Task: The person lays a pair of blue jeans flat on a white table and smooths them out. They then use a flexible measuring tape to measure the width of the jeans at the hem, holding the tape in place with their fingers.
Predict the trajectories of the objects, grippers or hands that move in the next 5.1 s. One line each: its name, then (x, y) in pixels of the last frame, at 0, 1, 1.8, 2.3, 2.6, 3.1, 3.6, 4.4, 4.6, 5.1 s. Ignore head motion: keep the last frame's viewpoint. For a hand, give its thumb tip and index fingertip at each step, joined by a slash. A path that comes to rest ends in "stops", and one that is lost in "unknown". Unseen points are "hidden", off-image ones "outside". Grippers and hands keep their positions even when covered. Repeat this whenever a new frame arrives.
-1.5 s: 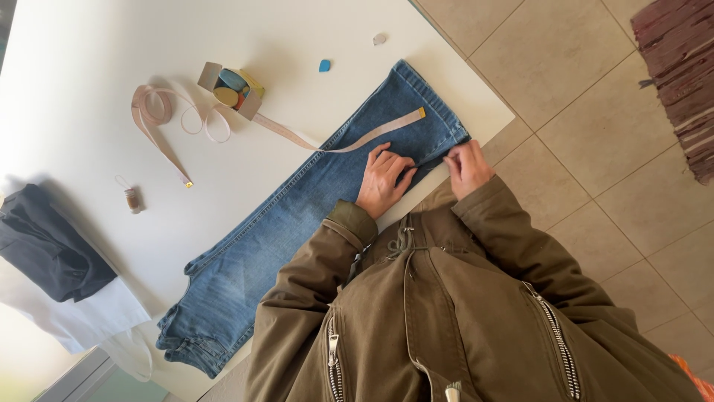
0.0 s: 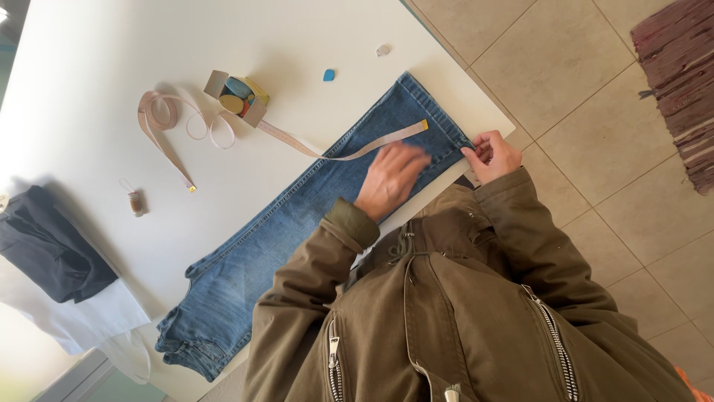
pale pink measuring tape: (340, 159) (356, 163) (366, 165) (366, 162) (365, 160) (365, 160) (361, 162) (343, 163) (333, 164) (339, 153)
left hand: (416, 173)/(427, 158) (440, 134)/(438, 132) (447, 119)/(449, 124) (449, 127)/(449, 117) (444, 126)/(436, 127) (445, 132)/(438, 131) (428, 133)/(423, 127) (395, 148)/(392, 142) (398, 160)/(401, 136) (459, 144)/(438, 109)
right hand: (463, 150)/(477, 144) (471, 134)/(467, 127) (465, 108)/(472, 100) (485, 103)/(490, 97) (483, 109)/(486, 105) (469, 112)/(478, 104) (461, 109)/(470, 101) (458, 97)/(467, 90) (450, 93)/(461, 88) (447, 79)/(453, 69)

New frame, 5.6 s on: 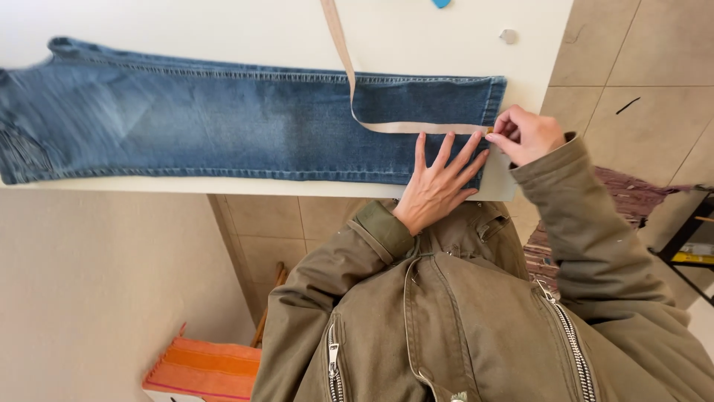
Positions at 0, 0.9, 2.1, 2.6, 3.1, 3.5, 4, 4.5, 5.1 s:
white tailor's chalk: (508, 37) (520, 33) (493, 121) (540, 107) (494, 127) (462, 119) (450, 121) stops
left hand: (475, 194)/(486, 148) (481, 197)/(492, 150) (468, 192)/(472, 145) (471, 189)/(469, 140) (465, 190)/(471, 143) (466, 191)/(470, 144) (467, 194)/(468, 146) stops
right hand: (492, 132)/(505, 125) (523, 35)/(527, 32) (499, 121)/(496, 117) (537, 110)/(539, 103) (494, 133)/(494, 128) (461, 122)/(459, 114) (453, 123)/(450, 118) stops

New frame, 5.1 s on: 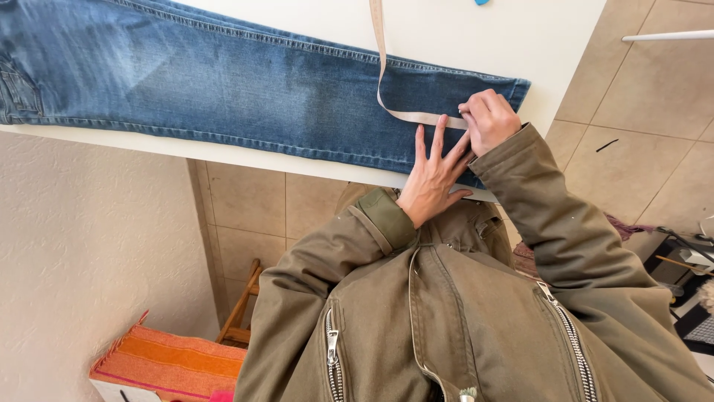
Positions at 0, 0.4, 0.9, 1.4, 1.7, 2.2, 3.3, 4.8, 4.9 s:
white tailor's chalk: (463, 113) (488, 105) (492, 119) (497, 117) (519, 119) (532, 121) stops
right hand: (465, 115)/(466, 110) (490, 105)/(494, 102) (493, 122)/(497, 118) (498, 118)/(502, 114) (520, 120)/(526, 116) (532, 124)/(540, 121) stops

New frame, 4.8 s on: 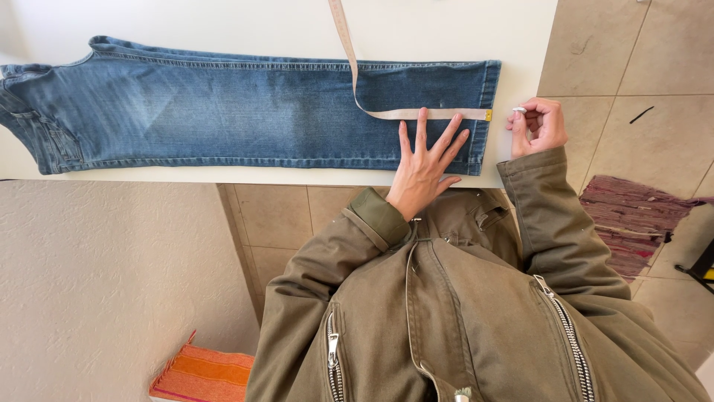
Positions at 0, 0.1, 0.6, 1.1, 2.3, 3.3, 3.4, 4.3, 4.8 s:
white tailor's chalk: (519, 109) (519, 110) (519, 110) (518, 110) (517, 109) (457, 106) stops
right hand: (519, 111)/(528, 107) (519, 110)/(528, 106) (519, 111)/(528, 107) (518, 111)/(526, 108) (517, 111)/(525, 107) (462, 107)/(459, 103) stops

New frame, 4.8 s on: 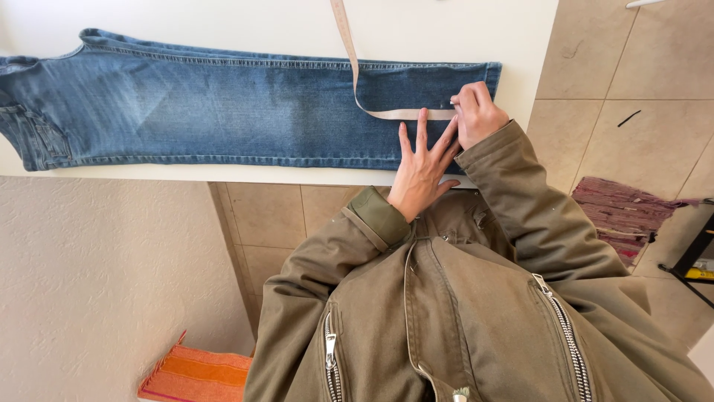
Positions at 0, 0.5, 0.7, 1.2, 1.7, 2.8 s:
white tailor's chalk: (454, 103) (466, 101) (467, 107) (460, 111) (460, 108) (505, 100)
right hand: (460, 106)/(458, 101) (470, 101)/(469, 99) (473, 108)/(472, 105) (468, 111)/(466, 106) (467, 112)/(464, 107) (505, 98)/(504, 102)

